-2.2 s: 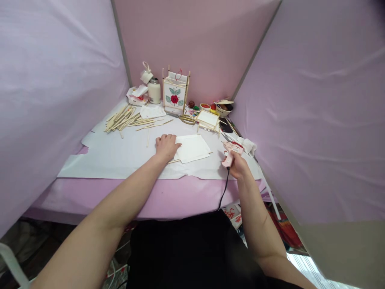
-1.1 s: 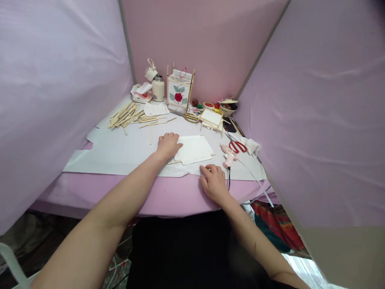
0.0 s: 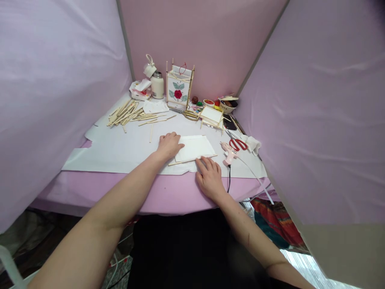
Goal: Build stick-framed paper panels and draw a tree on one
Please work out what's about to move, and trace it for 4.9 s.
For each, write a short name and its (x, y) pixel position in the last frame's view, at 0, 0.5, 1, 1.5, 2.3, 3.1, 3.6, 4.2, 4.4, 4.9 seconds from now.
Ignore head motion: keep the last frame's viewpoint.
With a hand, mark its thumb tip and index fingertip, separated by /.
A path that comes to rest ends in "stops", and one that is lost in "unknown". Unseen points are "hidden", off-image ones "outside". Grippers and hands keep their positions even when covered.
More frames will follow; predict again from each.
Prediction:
left hand: (183, 144)/(180, 141) (183, 144)/(180, 141) (182, 144)/(180, 141) (181, 145)/(180, 142) (182, 143)/(179, 140) (205, 171)/(204, 160) (206, 176)/(203, 161) (204, 175)/(200, 161) (199, 176)/(195, 161) (199, 174)/(196, 159)
right hand: (199, 172)/(196, 160) (198, 166)/(194, 159) (193, 169)/(189, 159) (187, 169)/(183, 161) (188, 168)/(185, 158) (211, 164)/(203, 156) (214, 165)/(205, 157) (206, 168)/(197, 159) (210, 167)/(201, 157) (206, 167)/(197, 157)

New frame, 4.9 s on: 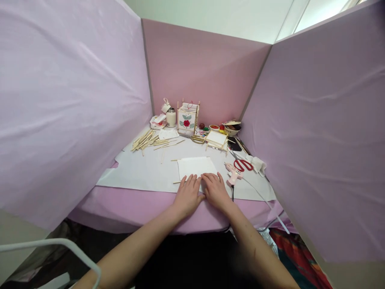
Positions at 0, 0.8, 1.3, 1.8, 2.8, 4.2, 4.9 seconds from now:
pink hot glue gun: (233, 174) (233, 174) (233, 174) (233, 174) (230, 172) (201, 178) (199, 177)
left hand: (203, 194)/(201, 179) (198, 194)/(194, 177) (189, 156)/(185, 150) (181, 162)/(178, 160) (185, 166)/(183, 158) stops
right hand: (209, 187)/(201, 177) (215, 185)/(210, 175) (203, 187)/(200, 183) (208, 175)/(209, 169) (228, 179)/(229, 181) (197, 184)/(199, 194) (196, 183)/(200, 195)

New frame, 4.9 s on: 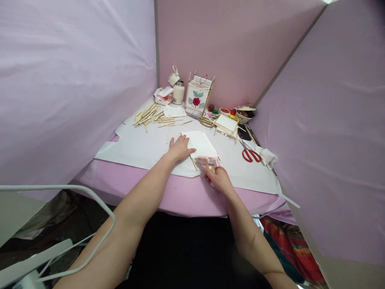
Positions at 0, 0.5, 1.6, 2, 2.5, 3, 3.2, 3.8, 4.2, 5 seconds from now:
pink hot glue gun: (208, 162) (208, 162) (210, 165) (210, 165) (212, 165) (213, 165) (215, 164) (217, 164) stops
right hand: (204, 168)/(207, 180) (204, 168)/(207, 180) (205, 171)/(208, 182) (205, 171)/(209, 182) (208, 170)/(212, 182) (209, 170)/(212, 181) (210, 169)/(213, 180) (213, 169)/(212, 176) (212, 167)/(212, 177) (213, 168)/(215, 179)

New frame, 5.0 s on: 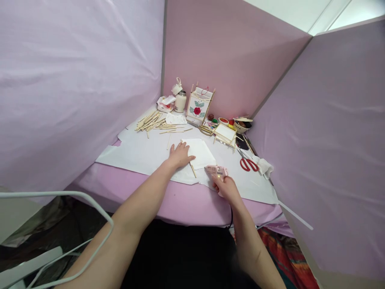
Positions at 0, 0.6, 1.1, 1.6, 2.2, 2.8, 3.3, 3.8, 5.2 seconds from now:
pink hot glue gun: (217, 172) (222, 170) (224, 170) (225, 168) (225, 164) (225, 167) (227, 167) (225, 164) (214, 166)
right hand: (212, 176)/(214, 187) (217, 174)/(218, 185) (219, 173)/(221, 185) (221, 172)/(222, 182) (221, 168)/(223, 178) (222, 172)/(224, 182) (223, 170)/(226, 181) (221, 168)/(224, 178) (211, 172)/(213, 182)

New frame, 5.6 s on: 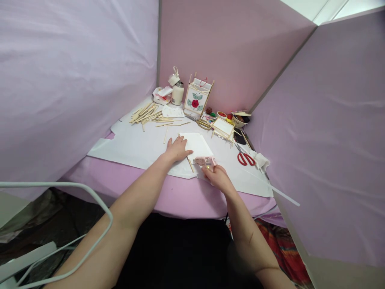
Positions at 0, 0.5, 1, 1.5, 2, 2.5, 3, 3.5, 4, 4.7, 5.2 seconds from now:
pink hot glue gun: (206, 162) (209, 162) (209, 162) (213, 162) (217, 160) (239, 162) (237, 168) (240, 169) stops
right hand: (203, 168)/(206, 178) (206, 168)/(207, 177) (206, 168)/(207, 175) (210, 167)/(210, 174) (213, 165)/(213, 171) (237, 162)/(233, 162) (241, 164)/(241, 174) (200, 173)/(197, 166) (198, 171)/(200, 161) (196, 167)/(199, 157) (199, 165)/(200, 155)

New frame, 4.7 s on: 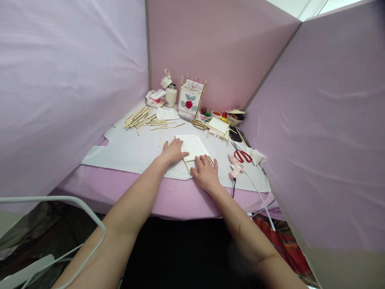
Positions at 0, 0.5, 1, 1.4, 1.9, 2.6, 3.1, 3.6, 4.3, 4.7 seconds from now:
left hand: (188, 153)/(184, 142) (188, 152)/(184, 141) (199, 169)/(201, 161) (200, 170)/(201, 159) (201, 170)/(200, 160) (200, 172)/(194, 159) (194, 165)/(187, 161) (192, 165)/(187, 162) (190, 164)/(185, 162) (189, 165)/(184, 159)
right hand: (193, 167)/(195, 158) (196, 165)/(196, 155) (208, 165)/(201, 158) (205, 164)/(200, 157) (206, 162)/(201, 155) (208, 162)/(206, 155) (210, 163)/(207, 155) (208, 163)/(203, 156) (209, 161)/(206, 153) (201, 163)/(196, 157)

